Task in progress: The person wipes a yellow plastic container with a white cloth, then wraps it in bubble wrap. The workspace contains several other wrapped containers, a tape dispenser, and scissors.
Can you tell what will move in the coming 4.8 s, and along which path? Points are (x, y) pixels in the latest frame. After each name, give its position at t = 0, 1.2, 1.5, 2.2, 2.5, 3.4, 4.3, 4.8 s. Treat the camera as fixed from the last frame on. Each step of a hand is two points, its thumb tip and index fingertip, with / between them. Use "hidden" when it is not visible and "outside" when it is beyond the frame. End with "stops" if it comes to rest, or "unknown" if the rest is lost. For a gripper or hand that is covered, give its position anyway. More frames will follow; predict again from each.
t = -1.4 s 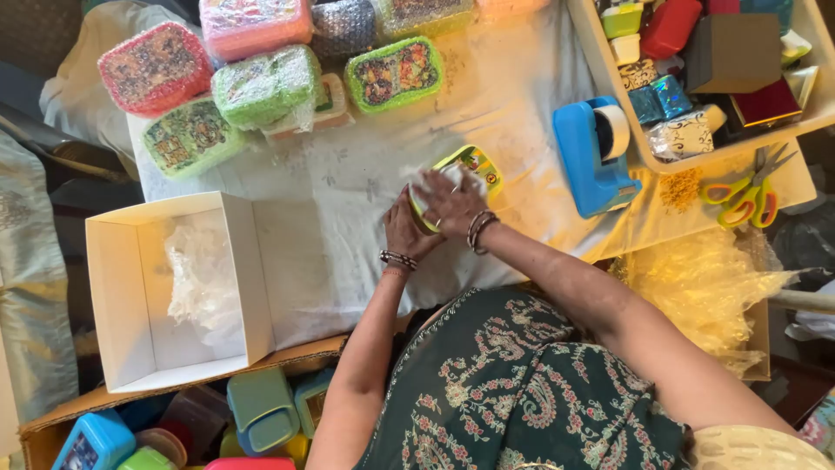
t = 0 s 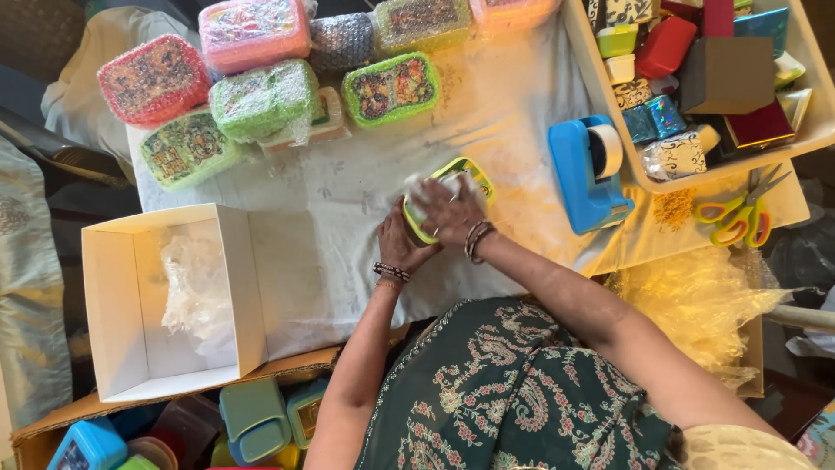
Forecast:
white wiping cloth: (437, 191) (475, 156) (475, 144) (449, 162) (446, 165) (446, 166) (448, 163) (442, 169)
left hand: (441, 246)/(401, 196) (449, 228)/(405, 195) (458, 221)/(408, 184) (467, 217)/(452, 189) (462, 215)/(444, 189) (461, 215)/(445, 184) (463, 216)/(449, 185) (461, 218)/(442, 191)
right hand: (423, 224)/(411, 194) (475, 176)/(473, 160) (474, 163)/(471, 154) (457, 180)/(453, 169) (447, 181)/(447, 175) (445, 182)/(446, 175) (454, 166)/(457, 166) (440, 187)/(440, 176)

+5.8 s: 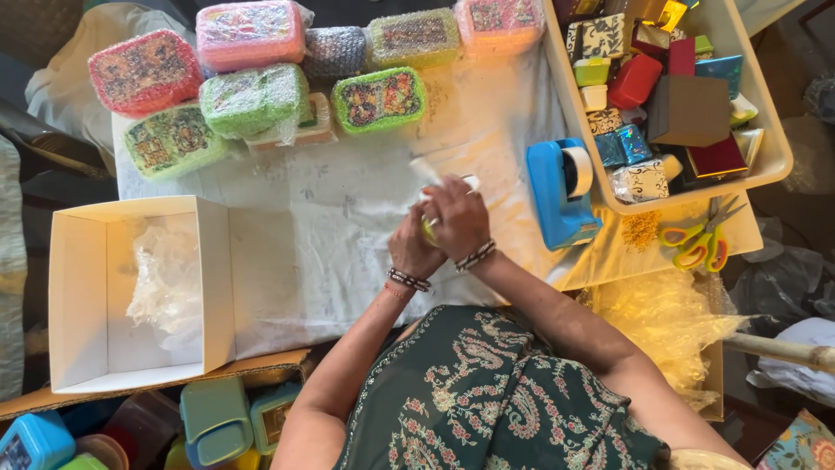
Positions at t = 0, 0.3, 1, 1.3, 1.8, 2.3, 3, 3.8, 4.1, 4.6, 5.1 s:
yellow plastic container with cartoon lid: (432, 227) (433, 230) (420, 233) (411, 246) (422, 234) (437, 224) (427, 231) (433, 229) (439, 231) (438, 227) (428, 238)
white wiping cloth: (434, 179) (425, 189) (410, 194) (397, 208) (414, 182) (412, 213) (416, 199) (414, 207) (439, 192) (430, 183) (402, 202)
left hand: (453, 231)/(428, 203) (455, 238)/(430, 204) (443, 240)/(420, 213) (425, 265)/(402, 228) (436, 253)/(406, 215) (426, 248)/(409, 232) (436, 252)/(413, 225) (441, 251)/(414, 229) (439, 257)/(417, 231) (452, 247)/(422, 214) (450, 250)/(426, 228)
right hand: (428, 200)/(429, 188) (428, 200)/(428, 196) (414, 207)/(414, 201) (414, 205)/(411, 207) (429, 186)/(426, 189) (406, 235)/(402, 218) (422, 216)/(418, 211) (416, 225)/(417, 218) (455, 183)/(453, 187) (447, 176)/(445, 179) (413, 202)/(415, 202)

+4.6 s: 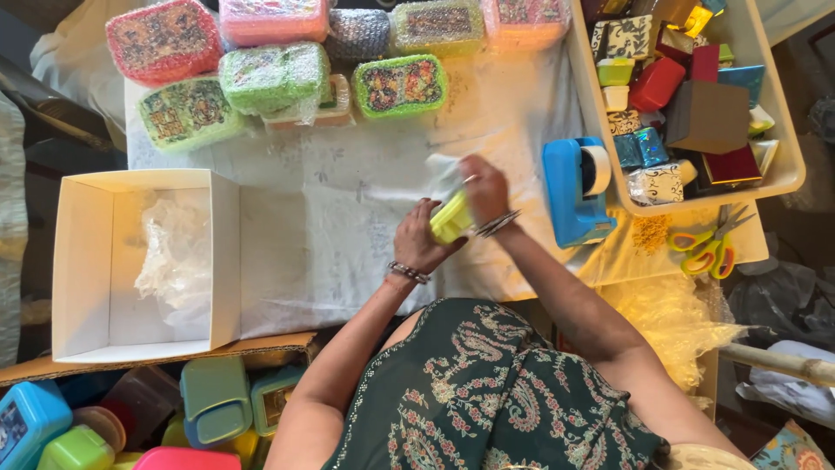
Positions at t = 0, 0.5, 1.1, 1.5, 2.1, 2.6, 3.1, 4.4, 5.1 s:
yellow plastic container with cartoon lid: (453, 215) (442, 226) (433, 229) (439, 234) (432, 207) (448, 208) stops
white wiping cloth: (446, 171) (419, 188) (417, 200) (424, 199) (456, 179) (445, 190) (447, 167) (445, 195) (462, 211)
left hand: (465, 237)/(437, 202) (463, 239)/(441, 216) (448, 243)/(434, 232) (450, 254)/(428, 215) (422, 220)/(438, 233) (441, 245)/(410, 189) (436, 238)/(404, 190) (439, 240)/(414, 197) (438, 238)/(413, 197)
right hand: (465, 164)/(462, 168) (431, 189)/(431, 188) (414, 219)/(415, 213) (439, 184)/(433, 192) (455, 196)/(453, 188) (436, 215)/(432, 188) (440, 198)/(436, 169) (447, 223)/(439, 196) (466, 238)/(454, 213)

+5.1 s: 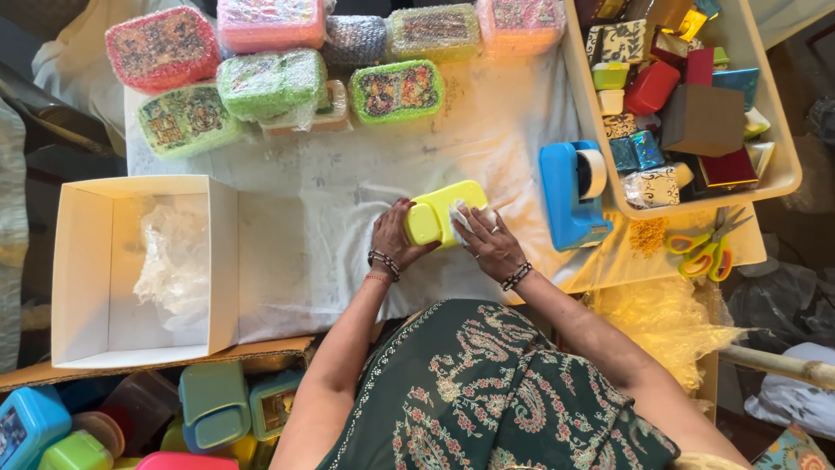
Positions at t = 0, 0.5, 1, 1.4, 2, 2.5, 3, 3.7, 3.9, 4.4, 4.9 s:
yellow plastic container with cartoon lid: (446, 214) (458, 220) (454, 219) (452, 206) (448, 201) (466, 184) (472, 192) stops
white wiping cloth: (462, 217) (505, 190) (497, 168) (442, 197) (486, 237) (525, 201) (505, 226) (461, 171) (491, 157) (499, 159) (502, 160)
left hand: (438, 244)/(413, 204) (425, 214)/(414, 205) (413, 209)/(397, 196) (448, 251)/(424, 198) (451, 245)/(419, 190) (452, 238)/(442, 197) (437, 209)/(421, 195) (460, 219)/(438, 160) (464, 220)/(437, 160) (441, 228)/(426, 189) (437, 225)/(427, 192)
right hand: (467, 244)/(455, 219) (506, 210)/(504, 189) (493, 190)/(495, 171) (440, 221)/(432, 193) (492, 219)/(491, 225) (541, 190)/(535, 191) (506, 209)/(515, 201) (455, 196)/(452, 169) (482, 182)/(485, 156) (492, 184)/(495, 159) (493, 184)/(497, 159)

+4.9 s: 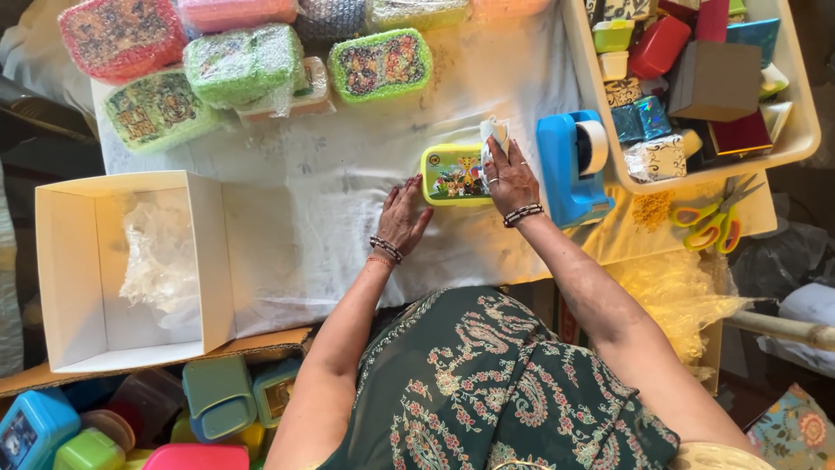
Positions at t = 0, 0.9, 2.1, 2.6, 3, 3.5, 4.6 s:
white wiping cloth: (494, 137) (491, 139) (450, 169) (475, 133) (461, 178) (434, 176) (432, 139)
left hand: (430, 209)/(417, 176) (427, 208)/(416, 178) (433, 196)/(415, 173) (435, 192)/(416, 173) stops
right hand: (486, 163)/(490, 137) (484, 166)/(487, 139) (447, 183)/(439, 160) (475, 162)/(474, 134) (475, 205)/(457, 179) (438, 209)/(430, 179) (437, 171)/(431, 141)

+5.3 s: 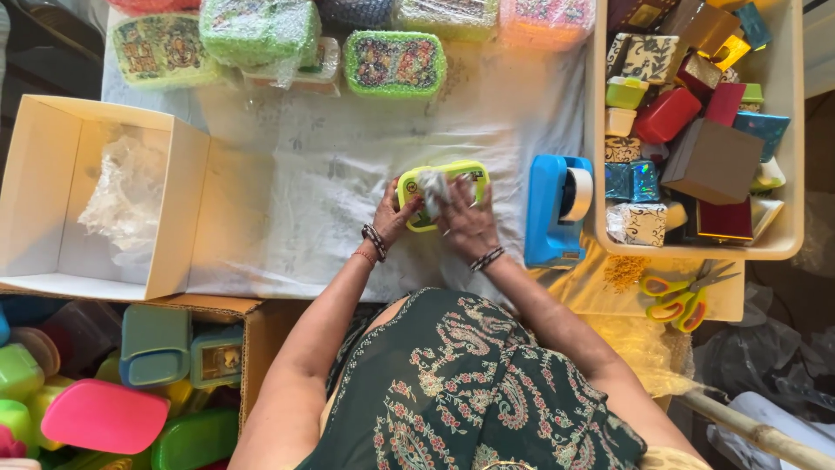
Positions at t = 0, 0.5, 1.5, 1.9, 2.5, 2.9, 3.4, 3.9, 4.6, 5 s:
white wiping cloth: (434, 191) (423, 179) (444, 170) (507, 161) (497, 175) (502, 179) (467, 157) (491, 167) (452, 165) (460, 145)
left hand: (418, 200)/(408, 177) (415, 194)/(405, 175) (417, 196)/(406, 174) (419, 199)/(407, 176) (432, 217)/(406, 168) (434, 228)/(409, 170) stops
right hand: (437, 216)/(433, 186) (427, 212)/(425, 180) (440, 198)/(434, 170) (495, 183)/(501, 164) (490, 207)/(489, 180) (504, 200)/(496, 179) (471, 176)/(468, 158) (483, 190)/(487, 169) (447, 194)/(448, 166) (458, 181)/(460, 153)

